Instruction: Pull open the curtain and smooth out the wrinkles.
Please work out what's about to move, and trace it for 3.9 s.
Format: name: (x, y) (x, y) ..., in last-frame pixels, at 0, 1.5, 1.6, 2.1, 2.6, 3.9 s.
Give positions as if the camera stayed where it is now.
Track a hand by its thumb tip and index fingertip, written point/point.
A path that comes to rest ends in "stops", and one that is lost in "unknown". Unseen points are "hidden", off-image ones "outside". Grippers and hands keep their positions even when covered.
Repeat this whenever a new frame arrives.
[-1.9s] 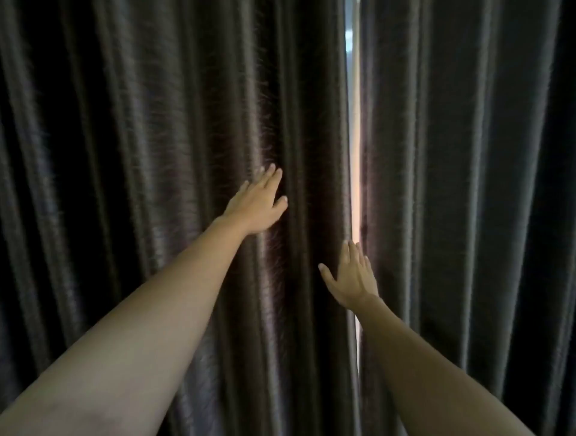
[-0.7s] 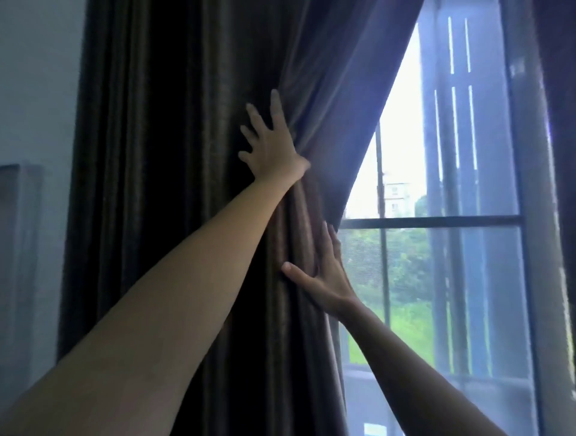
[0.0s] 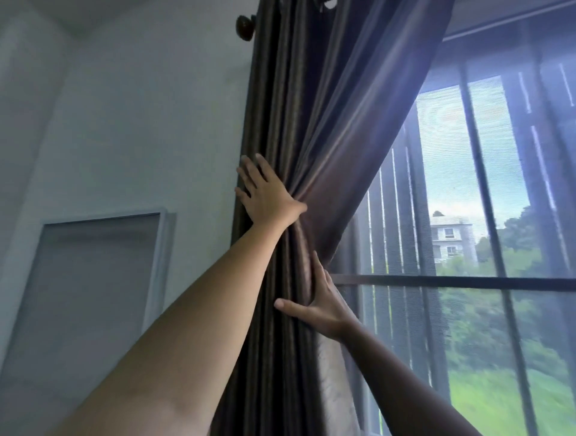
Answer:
brown curtain panel: (292, 220) (222, 248) (235, 249) (315, 252) (433, 258) hidden
left hand: (301, 206)/(250, 156) (229, 223)/(204, 190) (246, 229)/(215, 178) (392, 210)/(341, 160) outside outside
right hand: (270, 304)/(311, 248) (199, 307)/(235, 257) (220, 314)/(254, 262) (445, 353)/(442, 265) outside unknown

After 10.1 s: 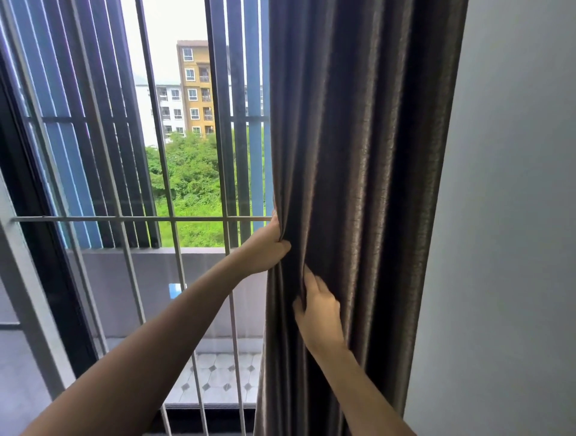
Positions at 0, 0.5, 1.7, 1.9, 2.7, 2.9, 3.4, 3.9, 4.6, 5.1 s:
brown curtain panel: (353, 216) (360, 218) (362, 222) (366, 219) (359, 219) (365, 218) (359, 227) (327, 221) (331, 225) (316, 220)
left hand: (283, 246)/(291, 222) (311, 249)/(304, 228) (316, 241)/(319, 234) (326, 240)/(320, 228) (308, 237)/(316, 225) (336, 240)/(325, 226) (306, 243)/(310, 225) (321, 244)/(321, 212) (321, 248)/(325, 243) (295, 259)/(292, 257)
right hand: (300, 296)/(301, 259) (288, 320)/(281, 294) (306, 315)/(304, 278) (291, 329)/(292, 293) (313, 311)/(305, 279) (305, 323)/(302, 286) (399, 214)/(452, 178) (323, 320)/(312, 276) (339, 283)/(334, 264) (312, 274)/(309, 254)

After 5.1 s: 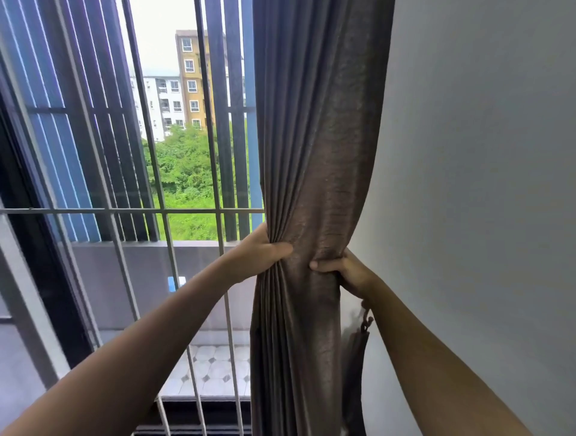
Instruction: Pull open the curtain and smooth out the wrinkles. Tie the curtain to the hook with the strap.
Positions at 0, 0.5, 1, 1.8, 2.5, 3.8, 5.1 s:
brown curtain panel: (311, 211) (323, 222) (327, 224) (339, 228) (358, 254) (452, 266) (379, 260)
brown fabric tieback strap: (355, 378) (355, 378) (355, 378) (355, 378) hidden (364, 383) (321, 322)
left hand: (289, 252)/(285, 249) (300, 248)/(308, 249) (305, 236)/(308, 215) (329, 245)/(333, 215) (329, 228)/(340, 224) (363, 348)/(361, 348) (323, 308)/(312, 310)
right hand: (307, 268)/(304, 247) (313, 268)/(317, 253) (307, 286)/(308, 282) (292, 287)/(319, 269) (338, 299)/(344, 288) (432, 291)/(440, 285) (360, 292)/(370, 288)

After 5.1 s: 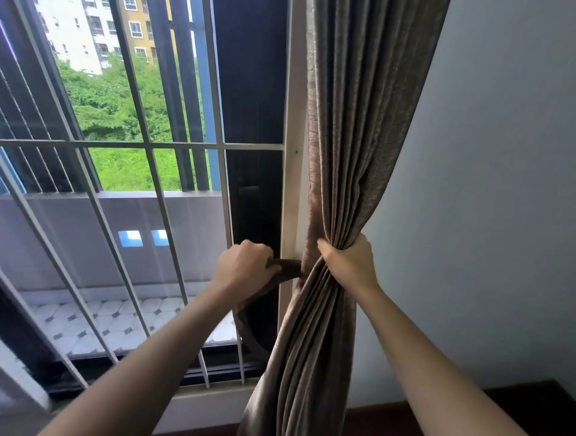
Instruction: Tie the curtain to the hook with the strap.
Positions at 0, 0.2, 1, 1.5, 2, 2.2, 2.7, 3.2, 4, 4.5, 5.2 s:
brown curtain panel: (342, 202) (332, 206) (319, 204) (308, 200) (306, 199) (306, 198) (308, 197) (305, 208) (306, 208) (306, 213) (309, 215)
brown fabric tieback strap: (275, 271) (285, 294) (320, 302) (311, 300) (330, 300) (320, 284) (329, 302) (327, 305) (325, 293) (320, 295) (299, 300)
left hand: (280, 256)/(269, 259) (304, 284)/(291, 291) (348, 305)/(343, 320) (340, 305)/(333, 318) (321, 294)/(314, 284) (323, 280)/(283, 273) (314, 267)/(298, 272) (307, 270)/(300, 278) (314, 279)/(301, 284) (311, 277)/(299, 284) (318, 286)/(311, 261)
right hand: (320, 238)/(331, 233) (313, 238)/(323, 229) (294, 231)/(304, 219) (286, 220)/(297, 218) (286, 218)/(291, 219) (285, 220)/(289, 220) (286, 225)/(289, 223) (321, 289)/(319, 274) (322, 279)/(313, 273) (325, 310)/(312, 290) (278, 305)/(295, 283)

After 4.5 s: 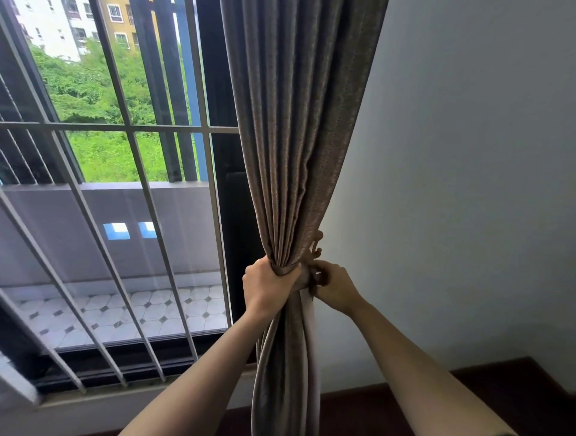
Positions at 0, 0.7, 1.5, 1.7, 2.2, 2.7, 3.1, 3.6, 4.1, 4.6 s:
brown curtain panel: (292, 198) (296, 200) (298, 200) (294, 199) (298, 201) (302, 199) stops
brown fabric tieback strap: (307, 277) (288, 281) (294, 272) (290, 272) (291, 273) (294, 274) (294, 274) (295, 274) (293, 276) (291, 270)
left hand: (299, 261)/(286, 268) (306, 269)/(298, 245) (262, 263)/(277, 261) (262, 289)/(272, 284) (276, 289)/(278, 283) (275, 287)/(279, 281) (276, 289)/(287, 284) (277, 286)/(276, 292) (286, 294)/(284, 270) (280, 283)/(273, 281)
right hand: (313, 293)/(300, 275) (267, 289)/(284, 268) (274, 281)/(285, 277) (271, 282)/(282, 279) (276, 282)/(287, 279) (279, 284)/(287, 279) (278, 286)/(286, 279) (282, 285)/(286, 279) (280, 287)/(282, 278) (273, 273)/(301, 253)

